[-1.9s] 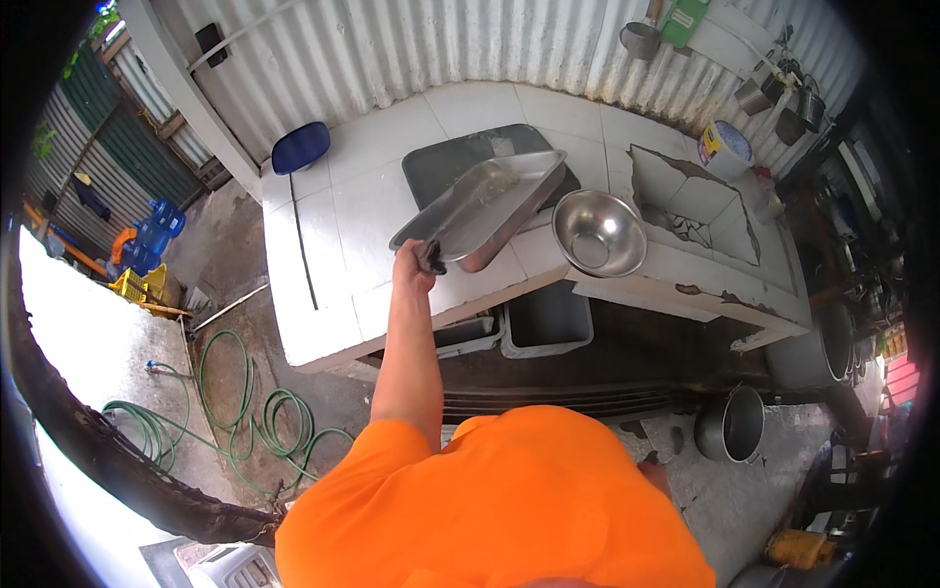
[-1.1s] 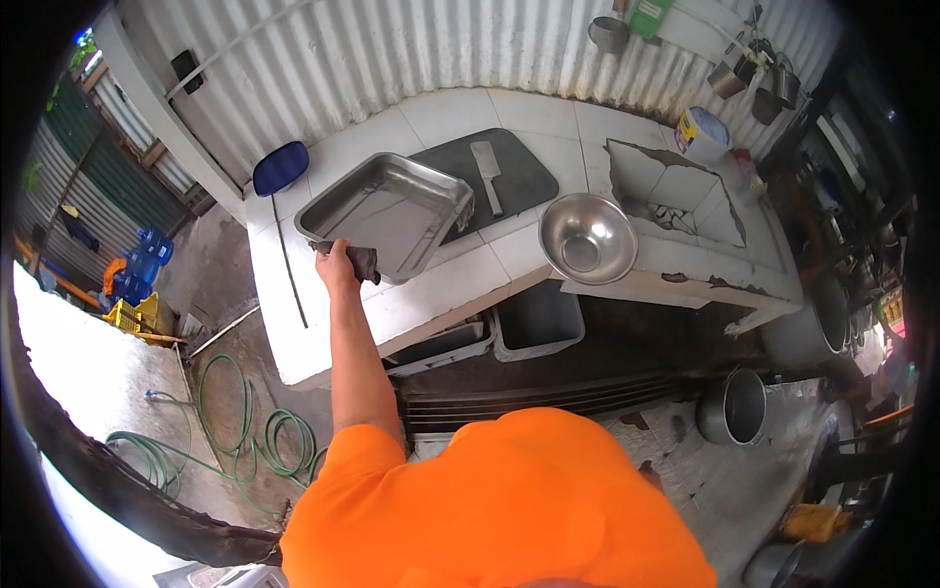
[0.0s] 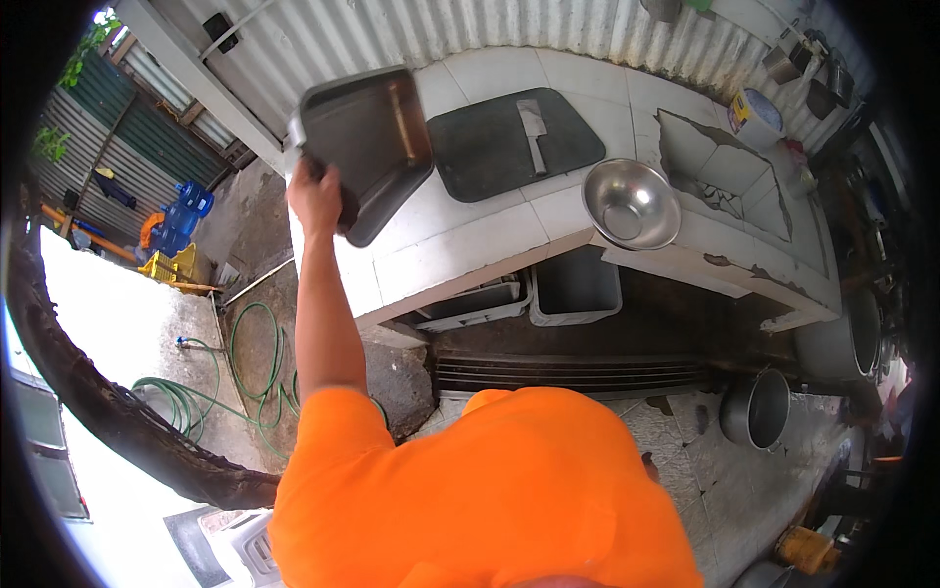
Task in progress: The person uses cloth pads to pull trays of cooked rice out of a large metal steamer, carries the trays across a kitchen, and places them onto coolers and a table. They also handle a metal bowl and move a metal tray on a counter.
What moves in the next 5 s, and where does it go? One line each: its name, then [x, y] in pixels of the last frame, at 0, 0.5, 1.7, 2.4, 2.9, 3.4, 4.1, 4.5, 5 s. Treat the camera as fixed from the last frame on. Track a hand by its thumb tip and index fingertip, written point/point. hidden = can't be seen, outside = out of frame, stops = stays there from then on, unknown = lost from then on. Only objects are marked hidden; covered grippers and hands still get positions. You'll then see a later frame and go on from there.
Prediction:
rectangular steel tray: [367, 151] [372, 221] stops
dark brown cloth pad: [338, 198] [357, 306] [592, 228] [433, 204] [428, 200] [434, 195] [432, 195] [424, 165] [562, 230]
dark brown cloth pad: [648, 463] [654, 452] hidden hidden [648, 462] [633, 465] [636, 471] [634, 472] [618, 491]
left hand: [329, 166]/[321, 158] [335, 294]/[340, 292] [584, 203]/[580, 207] [436, 175]/[431, 178] [433, 177]/[430, 181] [447, 169]/[443, 178] [444, 173]/[437, 179] [437, 138]/[438, 143] [572, 186]/[573, 200]
right hand: [636, 462]/[637, 458] [659, 438]/[661, 435] [667, 480]/[666, 479] [659, 478]/[654, 479] [646, 456]/[640, 462] [636, 459]/[635, 458] [636, 465]/[632, 467] [633, 467]/[630, 468] [637, 478]/[635, 477]

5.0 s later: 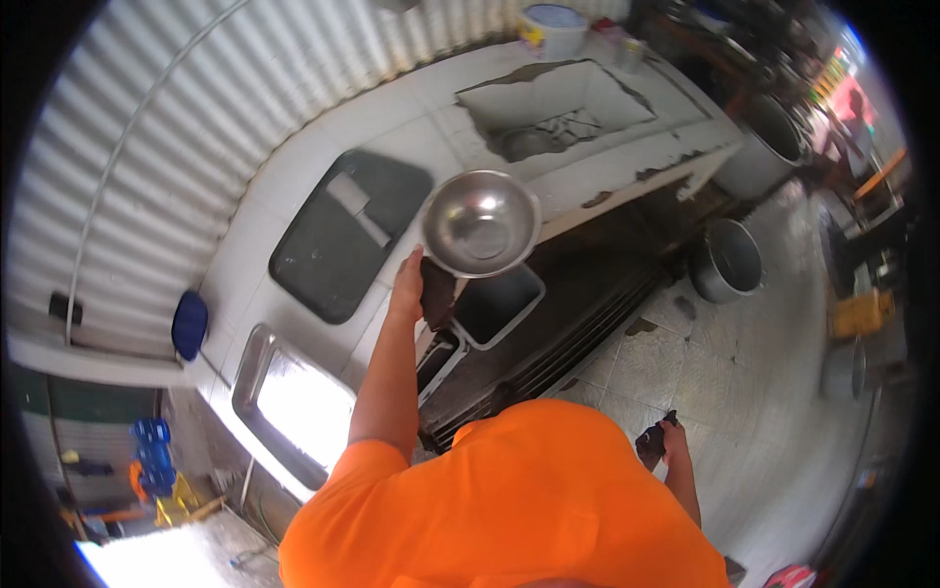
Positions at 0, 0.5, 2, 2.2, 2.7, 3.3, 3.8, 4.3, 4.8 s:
round steel bowl: [480, 223] [611, 269] [818, 490] [841, 471] [862, 444] [873, 441] [883, 418] [875, 344] [874, 348]
dark brown cloth pad: [436, 293] [539, 310] [840, 431] [863, 422] [866, 418] [875, 425] [879, 409] hidden hidden
dark brown cloth pad: [654, 442] [670, 494] [797, 509] [825, 494] [853, 464] [863, 461] [872, 454] stops
left hand: [416, 249]/[428, 256] [559, 290]/[554, 273] [848, 428]/[840, 435] [868, 414]/[862, 422] [870, 417]/[865, 420] [876, 428]/[874, 423] [881, 409]/[879, 407] [875, 342]/[872, 341] [874, 342]/[872, 338]
right hand: [661, 422]/[659, 420] [687, 482]/[681, 481] [804, 506]/[804, 506] [832, 490]/[832, 488] [857, 461]/[857, 460] [866, 458]/[866, 457] stops

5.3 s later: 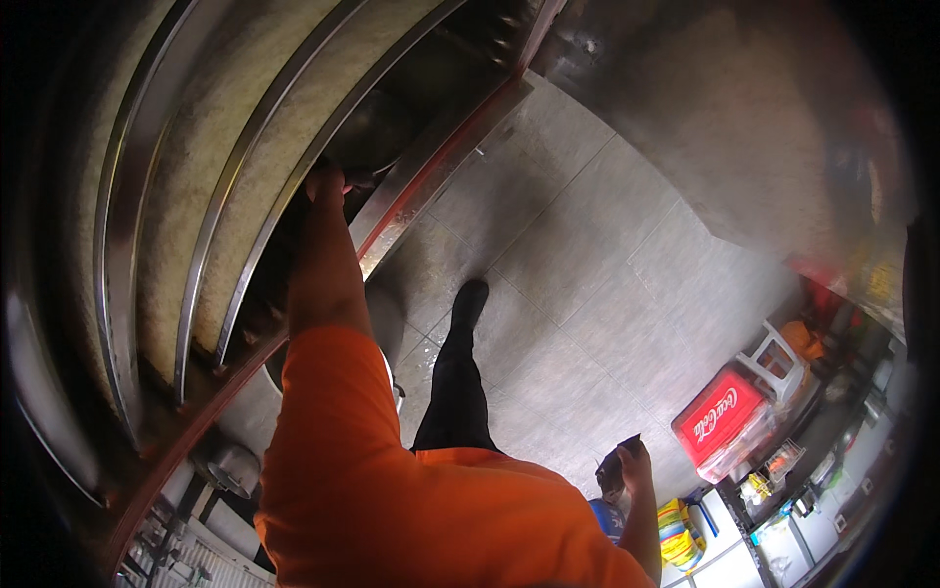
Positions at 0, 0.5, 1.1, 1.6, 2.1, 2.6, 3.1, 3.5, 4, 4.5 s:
round steel bowl: [367, 144] [393, 120] [371, 429] [343, 571] outside outside outside outside outside outside
dark brown cloth pad: hidden [377, 180] [372, 448] [363, 575] outside outside outside outside outside outside
dark brown cloth pad: [614, 469] [610, 480] [593, 474] [479, 519] [351, 513] [285, 500] [286, 549] [285, 561] [284, 572] [294, 581]
left hand: [334, 155]/[328, 162] [370, 169]/[356, 162] [354, 452]/[354, 434] [355, 577]/[354, 570] outside outside outside outside outside outside
right hand: [619, 449]/[622, 446] [616, 460]/[619, 456] [592, 465]/[594, 455] [464, 518]/[462, 510] [355, 518]/[352, 505] [278, 504]/[278, 496] [286, 555]/[281, 548] [285, 538]/[284, 531] [283, 576]/[281, 573] [292, 583]/[291, 581]

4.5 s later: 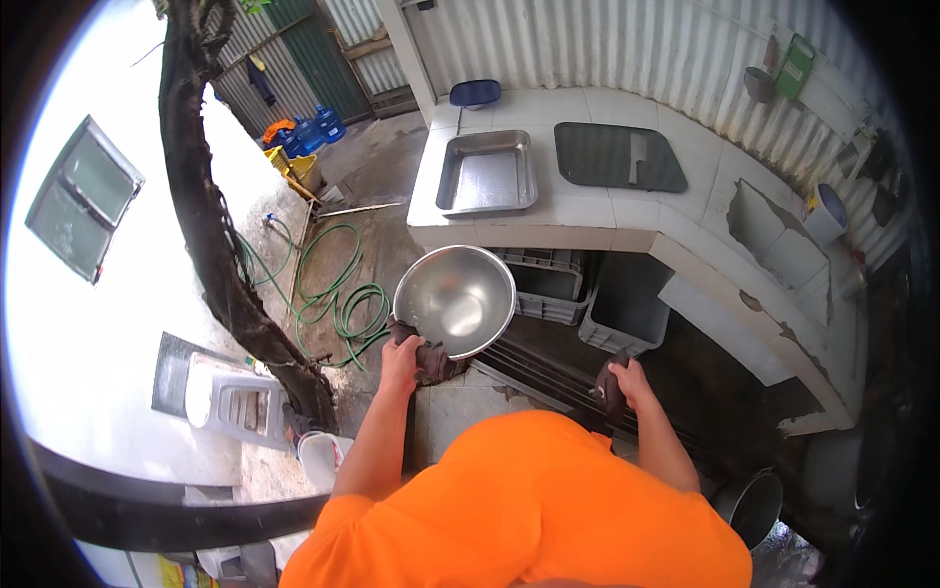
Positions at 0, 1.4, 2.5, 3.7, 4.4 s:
round steel bowl: [454, 301] [406, 176] [415, 154] [494, 131] [567, 215]
dark brown cloth pad: [429, 357] [373, 200] [389, 164] [471, 112] [517, 225]
dark brown cloth pad: [611, 385] [498, 240] [598, 440] [599, 513] [606, 521]
left hand: [420, 338]/[418, 336] [374, 187]/[373, 189] [385, 150]/[380, 157] [472, 121]/[466, 116] [524, 213]/[526, 215]
right hand: [612, 366]/[611, 363] [498, 223]/[509, 222] [615, 422]/[619, 422] [616, 501]/[619, 499] [613, 513]/[614, 513]

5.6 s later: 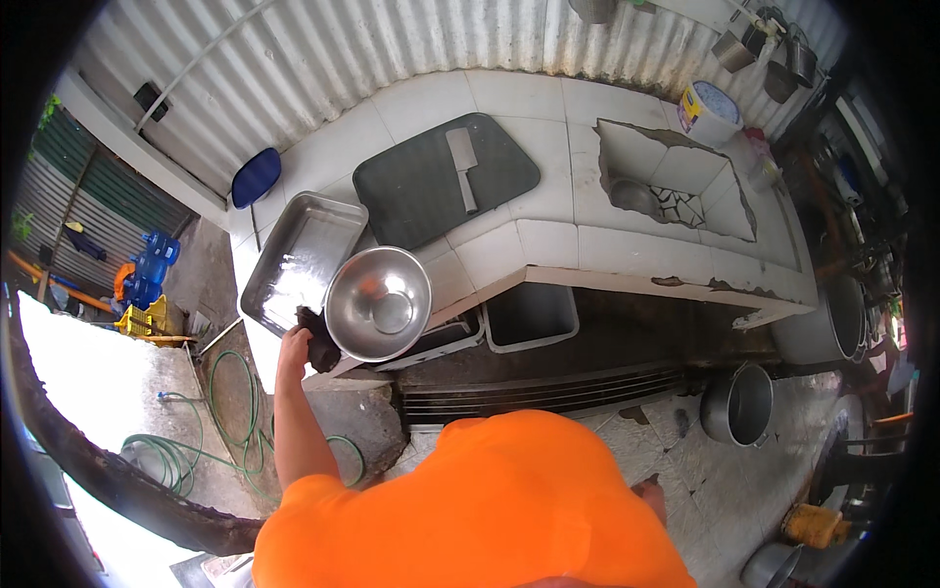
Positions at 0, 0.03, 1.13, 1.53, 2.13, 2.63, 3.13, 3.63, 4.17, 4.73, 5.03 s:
rectangular steel tray: [303, 262] [303, 262] [294, 238] stops
dark green plastic tray with cleaver: [445, 179] [445, 179] [445, 179] [449, 186] [449, 173] [442, 176] [416, 178] [416, 165] [418, 159] [463, 178] [476, 181]
dark brown cloth pad: [317, 340] [312, 340] [346, 239] [385, 252] [378, 245] [361, 236] [310, 213] [311, 186] [315, 173] [377, 233] [390, 209]
dark brown cloth pad: [643, 487] [645, 485] [633, 443] [616, 469] [616, 472] [622, 472] [618, 473] [610, 474] [605, 474] [606, 469] [612, 478]
left hand: [310, 335]/[313, 331] [307, 336]/[308, 333] [345, 234]/[332, 237] [382, 248]/[379, 253] [382, 226]/[383, 230] [362, 221]/[359, 225] [316, 201]/[312, 201] [315, 173]/[307, 172] [321, 160]/[312, 159] [378, 215]/[367, 222] [395, 195]/[387, 194]
right hand: [639, 485]/[637, 483] [642, 484]/[640, 481] [634, 432]/[627, 439] [615, 462]/[606, 467] [622, 461]/[619, 461] [629, 460]/[628, 459] [626, 461]/[624, 460] [618, 464]/[617, 461] [613, 464]/[611, 462] [612, 458]/[612, 457] [610, 473]/[610, 471]

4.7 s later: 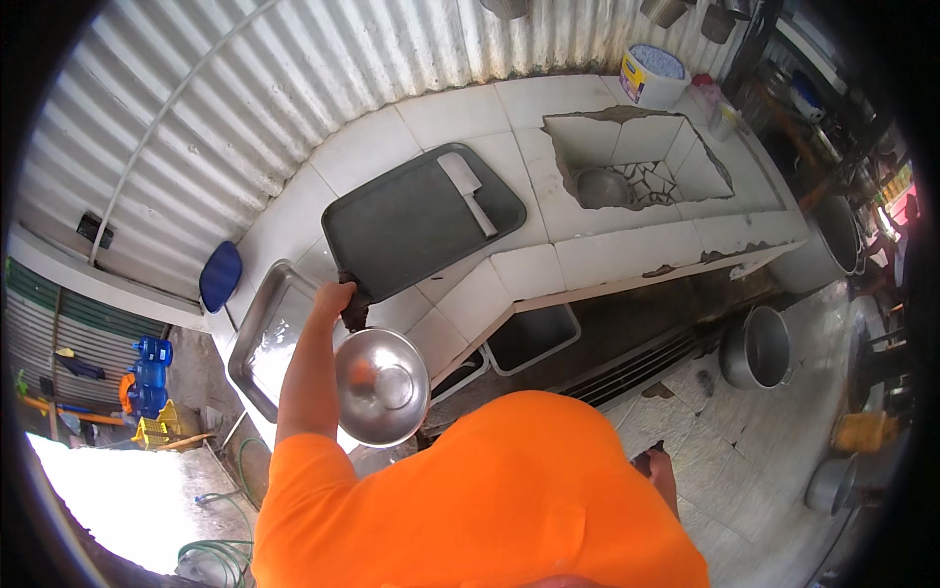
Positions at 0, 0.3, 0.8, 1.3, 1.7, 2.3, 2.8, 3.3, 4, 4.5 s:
rectangular steel tray: [275, 338] [275, 338] [275, 338] [275, 338] [275, 338] [265, 360] [249, 369] [237, 376] [241, 353] [238, 273]
round steel bowl: [379, 387] [379, 387] [379, 387] [379, 387] [379, 387] [373, 390] [329, 445] [295, 450] stops
dark brown cloth pad: [354, 304] [360, 279] [335, 261] [276, 483] [288, 457] [277, 407] [257, 407] [238, 404] [266, 388] [237, 313]
dark brown cloth pad: [645, 460] [653, 466] [664, 438] [674, 411] [652, 439] [464, 411] [405, 445] [369, 456] [308, 377] [281, 309]
left hand: [350, 288]/[341, 296] [360, 264]/[351, 264] [316, 259]/[324, 240] [260, 482]/[267, 473] [268, 455]/[276, 450] [263, 395]/[270, 394] [249, 392]/[253, 387] [228, 387]/[231, 383] [247, 370]/[245, 368] [222, 294]/[226, 294]
right hand: [648, 449]/[647, 447] [650, 463]/[649, 461] [660, 458]/[659, 456] [679, 388]/[677, 387] [651, 426]/[651, 422] [448, 386]/[452, 368] [384, 431]/[387, 413] [347, 439]/[350, 429] [288, 352]/[294, 353] [267, 280]/[268, 284]

